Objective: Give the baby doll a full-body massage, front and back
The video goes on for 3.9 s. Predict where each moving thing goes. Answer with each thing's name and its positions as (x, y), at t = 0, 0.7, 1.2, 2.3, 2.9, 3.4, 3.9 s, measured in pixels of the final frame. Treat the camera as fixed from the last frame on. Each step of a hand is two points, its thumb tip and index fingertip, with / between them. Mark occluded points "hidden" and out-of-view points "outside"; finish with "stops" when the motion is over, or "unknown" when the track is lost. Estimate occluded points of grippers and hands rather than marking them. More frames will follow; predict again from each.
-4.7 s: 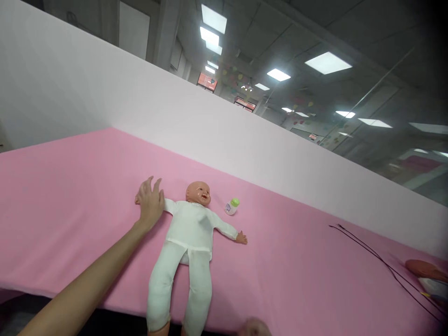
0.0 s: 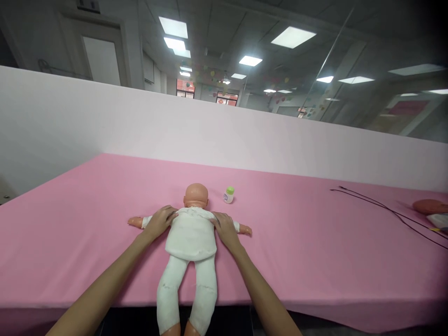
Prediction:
left hand: (177, 213)/(177, 218) (183, 212)/(185, 214) (186, 214)/(186, 220) unknown

